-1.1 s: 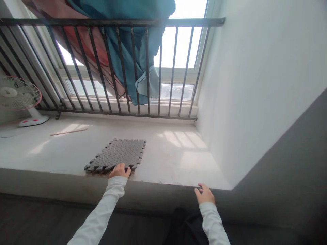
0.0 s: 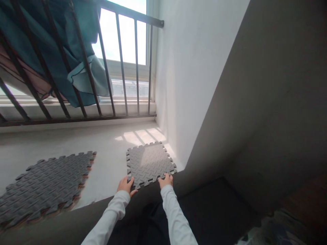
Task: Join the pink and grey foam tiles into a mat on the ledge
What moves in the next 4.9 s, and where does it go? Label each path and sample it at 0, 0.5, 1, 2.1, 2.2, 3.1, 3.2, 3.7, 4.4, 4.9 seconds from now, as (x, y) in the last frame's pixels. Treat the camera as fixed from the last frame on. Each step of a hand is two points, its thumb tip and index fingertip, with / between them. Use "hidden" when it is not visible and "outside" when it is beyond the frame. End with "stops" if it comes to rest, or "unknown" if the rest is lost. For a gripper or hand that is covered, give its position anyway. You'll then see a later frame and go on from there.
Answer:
grey foam tile: (150, 163) (155, 161) stops
grey foam tile: (47, 185) (47, 185) (47, 185) (51, 185) (64, 181) (111, 171) (106, 172) (106, 172) stops
left hand: (134, 190)/(132, 178) (138, 186)/(137, 174) (140, 187)/(139, 174) (89, 186)/(92, 179) (103, 179)/(106, 174) (139, 178)/(140, 172) (136, 179)/(137, 173) (137, 179)/(138, 176) (137, 179)/(139, 173) (136, 171)/(137, 164)
right hand: (161, 180)/(163, 175) (161, 180)/(163, 175) (154, 189)/(155, 174) (153, 192)/(153, 175) stops

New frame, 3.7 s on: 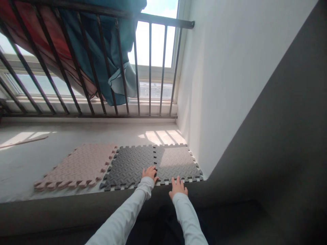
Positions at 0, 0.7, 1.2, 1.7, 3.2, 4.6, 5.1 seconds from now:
pink foam tile: (82, 164) (82, 164) (82, 164) (82, 164) (82, 164) (134, 151) (163, 154)
left hand: (157, 178)/(157, 175) (157, 178)/(158, 172) (156, 170)/(156, 163) (157, 162)/(156, 157) (156, 167)/(154, 158) (154, 159)/(155, 152) (141, 170)/(137, 159)
right hand: (171, 194)/(172, 178) (170, 194)/(172, 178) (171, 194)/(172, 178) (172, 189)/(173, 177) (173, 186)/(172, 178) (170, 192)/(173, 177) (171, 192)/(174, 177)

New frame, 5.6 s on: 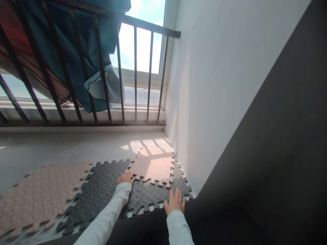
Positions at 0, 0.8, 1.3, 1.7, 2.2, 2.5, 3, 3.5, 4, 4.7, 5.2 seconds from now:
pink foam tile: (154, 167) (153, 156) (156, 147) stops
left hand: (133, 178)/(131, 175) (143, 172)/(139, 163) (152, 159)/(147, 155) (153, 156)/(148, 153) (153, 162)/(150, 155) (152, 162)/(152, 156) (152, 163)/(152, 157) (164, 161)/(161, 156) (171, 161)/(168, 155) (168, 160)/(164, 154) (152, 159)/(150, 158)
right hand: (168, 202)/(171, 191) (168, 188)/(172, 178) stops

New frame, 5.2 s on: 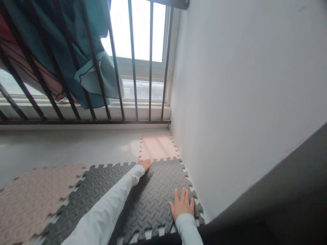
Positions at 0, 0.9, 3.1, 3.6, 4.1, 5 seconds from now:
pink foam tile: (36, 197) (36, 197) hidden hidden (120, 149) (119, 149)
left hand: (153, 164)/(151, 162) (141, 168)/(141, 162) unknown

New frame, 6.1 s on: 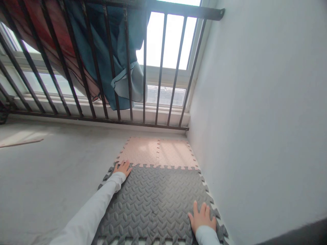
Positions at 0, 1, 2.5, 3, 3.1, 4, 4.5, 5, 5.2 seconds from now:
left hand: (130, 169)/(129, 163) (122, 170)/(121, 164) (160, 150)/(161, 146) (164, 145)/(161, 141) unknown
right hand: (192, 214)/(195, 203) (174, 187)/(179, 168) (173, 192)/(179, 169) (171, 189)/(179, 169) (171, 190)/(179, 169) (172, 189)/(178, 166) (172, 189)/(178, 167) (181, 182)/(187, 168) (183, 186)/(190, 170)

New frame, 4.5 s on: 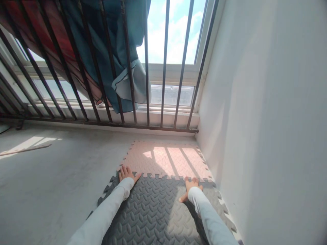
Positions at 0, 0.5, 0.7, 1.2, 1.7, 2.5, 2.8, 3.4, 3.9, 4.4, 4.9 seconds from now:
left hand: (140, 173)/(127, 167) (140, 183)/(126, 169) (140, 183)/(126, 169) (141, 182)/(126, 169) (140, 182)/(127, 169) (140, 183)/(127, 169) (140, 183)/(127, 169) (141, 183)/(128, 169) (140, 182)/(128, 168) (155, 231)/(147, 196) outside/(157, 205)
right hand: (180, 204)/(187, 176) (190, 195)/(197, 177) (193, 201)/(202, 180) (192, 203)/(201, 179) (192, 202)/(200, 179) (191, 202)/(192, 178) unknown

